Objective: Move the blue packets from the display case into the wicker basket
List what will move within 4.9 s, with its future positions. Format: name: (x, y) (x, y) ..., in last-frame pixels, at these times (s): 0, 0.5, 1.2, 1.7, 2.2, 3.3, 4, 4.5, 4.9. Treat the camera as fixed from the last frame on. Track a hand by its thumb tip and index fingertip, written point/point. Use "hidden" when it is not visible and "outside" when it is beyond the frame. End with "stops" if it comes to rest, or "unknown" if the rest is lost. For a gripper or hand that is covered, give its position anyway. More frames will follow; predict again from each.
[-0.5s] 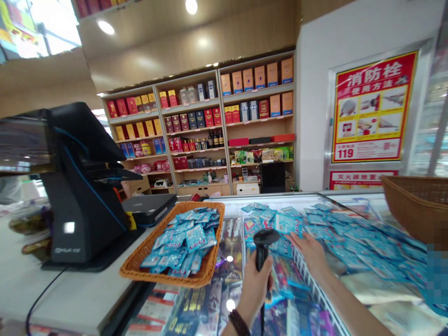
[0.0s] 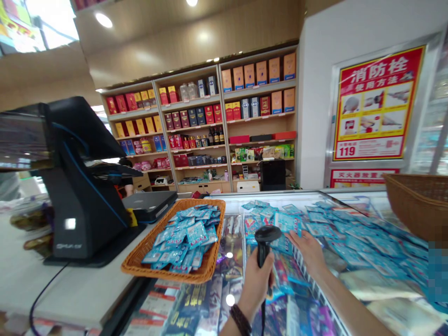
black barcode scanner: (265, 242) (236, 227) (166, 231) (213, 220) (257, 237) (256, 241) (259, 240) (258, 242) (231, 225)
blue packet: (287, 223) (275, 217) (207, 213) hidden hidden hidden hidden hidden hidden
blue packet: hidden hidden hidden hidden (287, 242) hidden (280, 237) (280, 235) (244, 225)
left hand: (276, 247)/(270, 258) (248, 227)/(240, 240) (179, 226)/(170, 245) (224, 221)/(219, 234) (268, 239)/(260, 251) (270, 245)/(259, 257) (271, 247)/(262, 257) (272, 247)/(261, 257) (243, 226)/(235, 239)
right hand: (284, 228)/(293, 230) (276, 220)/(284, 219) (212, 208)/(212, 207) (272, 237)/(273, 232) (280, 246)/(285, 236) unknown

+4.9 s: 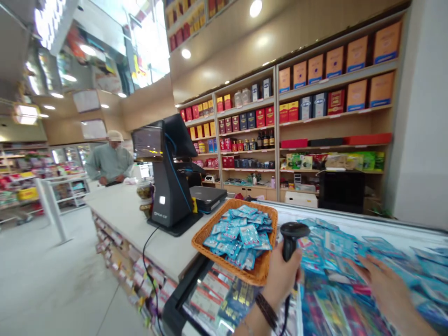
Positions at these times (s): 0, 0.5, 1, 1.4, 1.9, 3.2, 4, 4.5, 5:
black barcode scanner: (291, 238) (226, 222) (255, 227) (310, 245) (328, 268) (323, 263) (327, 265) (289, 236) (227, 227)
blue packet: (304, 243) (251, 214) hidden hidden hidden hidden hidden hidden hidden
blue packet: hidden hidden hidden (381, 269) (378, 273) (359, 267) (362, 269) (346, 252) (248, 216)
left hand: (310, 244)/(295, 254) (239, 222)/(229, 235) (266, 231)/(256, 244) (328, 253)/(313, 266) (349, 279)/(329, 288) (344, 274)/(329, 284) (349, 278)/(328, 285) (308, 241)/(293, 252) (240, 227)/(231, 241)

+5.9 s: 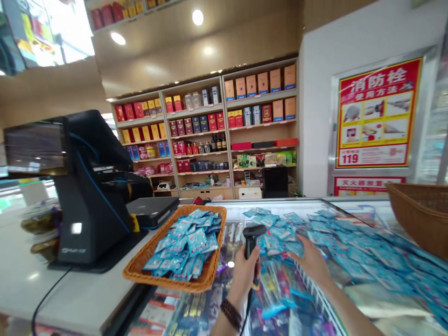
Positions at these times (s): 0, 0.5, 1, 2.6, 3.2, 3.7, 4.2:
black barcode scanner: (251, 239) (255, 249) (262, 253) (199, 234) (179, 239) (236, 230) (249, 243)
blue packet: (294, 248) (297, 250) (296, 237) (243, 218) hidden hidden hidden
left hand: (262, 242)/(254, 255) (265, 252)/(259, 266) (274, 257)/(266, 269) (208, 235)/(204, 249) (189, 237)/(185, 255) (248, 234)/(241, 246) (259, 245)/(253, 259)
right hand: (287, 249)/(290, 239) (288, 247)/(296, 241) (297, 235)/(310, 250) (234, 219)/(242, 216) (228, 220)/(230, 217) unknown

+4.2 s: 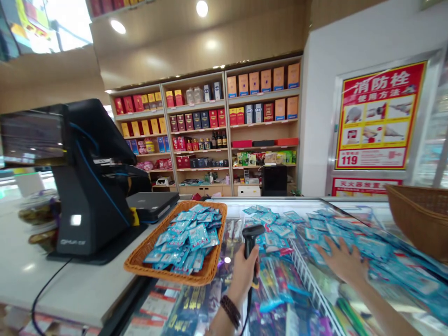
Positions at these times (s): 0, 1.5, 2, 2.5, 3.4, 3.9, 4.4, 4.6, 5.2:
black barcode scanner: (251, 239) (251, 243) (253, 243) (255, 243) (265, 247) (270, 251) (249, 236) (215, 228) (157, 236)
blue packet: hidden (300, 242) (295, 241) (287, 235) (288, 233) (286, 234) (263, 228) (255, 225) (209, 218)
left hand: (261, 241)/(254, 255) (264, 245)/(254, 257) (268, 246)/(256, 259) (269, 248)/(258, 259) (278, 255)/(266, 263) (283, 260)/(270, 268) (262, 242)/(252, 251) (228, 232)/(219, 243) (170, 233)/(162, 251)
right hand: (312, 240)/(318, 234) (289, 233)/(297, 243) (295, 230)/(297, 233) (285, 229)/(290, 237) (289, 233)/(291, 234) (286, 230)/(285, 230) unknown

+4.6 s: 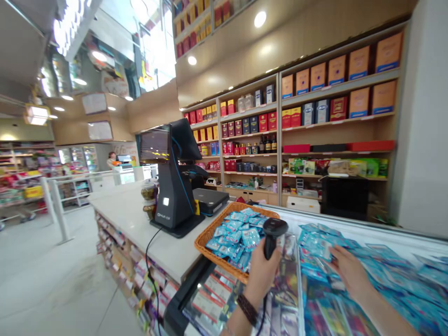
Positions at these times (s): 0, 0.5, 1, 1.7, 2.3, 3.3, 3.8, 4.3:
black barcode scanner: (272, 235) (219, 227) (290, 239) (321, 265) (327, 266) (328, 267) (266, 233) (230, 229)
blue packet: (318, 246) (261, 223) hidden hidden hidden hidden hidden hidden
blue packet: hidden hidden hidden (406, 296) (362, 269) (361, 272) (332, 249) (250, 222)
left hand: (287, 243)/(276, 252) (231, 227)/(222, 241) (306, 248)/(292, 259) (342, 273)/(325, 285) (350, 278)/(332, 286) (351, 279)/(331, 286) (279, 237)/(269, 248) (241, 232)/(233, 244)
right hand: (324, 247)/(332, 247) (271, 220)/(270, 216) unknown

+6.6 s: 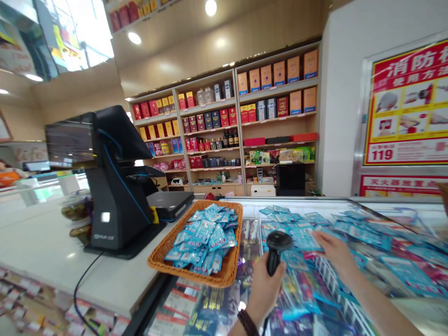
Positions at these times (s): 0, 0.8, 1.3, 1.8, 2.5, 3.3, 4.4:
black barcode scanner: (276, 249) (278, 250) (277, 250) (234, 233) (184, 233) (272, 232) (274, 244)
blue packet: (305, 237) (293, 240) (294, 240) (273, 229) (212, 218) hidden hidden
blue packet: hidden hidden hidden hidden hidden (343, 260) (306, 248)
left hand: (292, 256)/(279, 267) (291, 257)/(281, 266) (290, 257)/(279, 266) (245, 237)/(238, 249) (194, 233)/(189, 250) (286, 239)/(275, 252) (287, 249)/(278, 261)
right hand: (305, 229)/(312, 234) (293, 240)/(296, 239) (293, 241)/(296, 239) (277, 230)/(280, 227) (239, 217)/(241, 211) (335, 257)/(344, 254) (304, 240)/(315, 248)

